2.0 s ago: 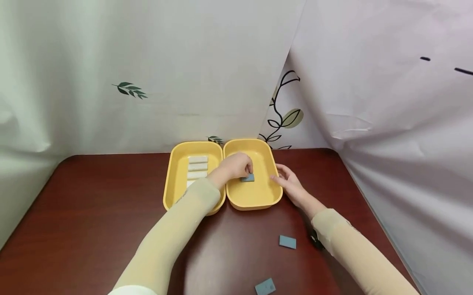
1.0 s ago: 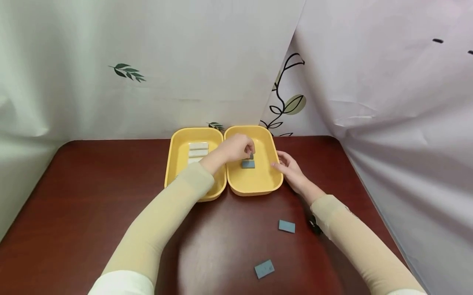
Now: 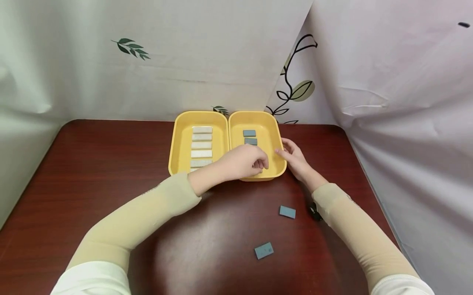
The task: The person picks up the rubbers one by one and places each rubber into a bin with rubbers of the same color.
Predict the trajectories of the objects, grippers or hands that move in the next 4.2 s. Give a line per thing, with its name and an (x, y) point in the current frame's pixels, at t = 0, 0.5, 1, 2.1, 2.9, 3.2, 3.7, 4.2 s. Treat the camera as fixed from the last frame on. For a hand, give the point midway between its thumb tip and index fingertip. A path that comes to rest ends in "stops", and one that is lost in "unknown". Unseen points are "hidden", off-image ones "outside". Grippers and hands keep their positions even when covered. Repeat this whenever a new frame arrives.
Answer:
blue-grey rubber: (264, 251) (264, 251) (264, 251) (264, 251) (264, 251) (265, 254) (265, 254) (264, 235)
left hand: (260, 169) (259, 195) (257, 213) (261, 245) (264, 256) (265, 258) (265, 255) (265, 235)

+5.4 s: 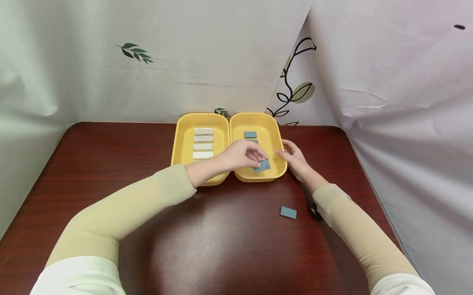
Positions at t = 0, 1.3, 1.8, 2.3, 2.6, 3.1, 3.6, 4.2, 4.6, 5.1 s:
blue-grey rubber: (262, 166) (253, 156) (252, 157) (253, 161) stops
left hand: (261, 164) (252, 154) (251, 155) (252, 158) stops

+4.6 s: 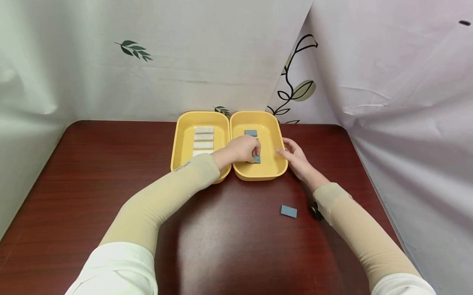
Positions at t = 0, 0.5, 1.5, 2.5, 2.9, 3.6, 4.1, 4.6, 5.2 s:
left hand: (252, 159) (252, 158) (260, 154) (282, 193) (285, 201) (284, 209) (284, 208) (287, 212) (287, 215)

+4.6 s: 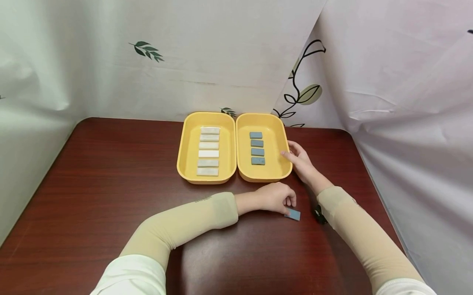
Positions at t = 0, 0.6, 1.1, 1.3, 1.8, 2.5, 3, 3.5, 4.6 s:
blue-grey rubber: (293, 214) (293, 214) (293, 214) (293, 215) (293, 214) (290, 211) (287, 209) (286, 202) (272, 165)
left hand: (291, 214) (290, 217) (290, 218) (290, 218) (289, 218) (287, 214) (285, 210) (284, 203) (270, 164)

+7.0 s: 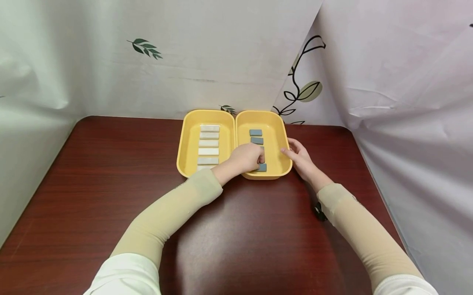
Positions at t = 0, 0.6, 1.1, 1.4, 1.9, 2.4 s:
left hand: (256, 165) (255, 164) (255, 164) (255, 164) (257, 163) (252, 153)

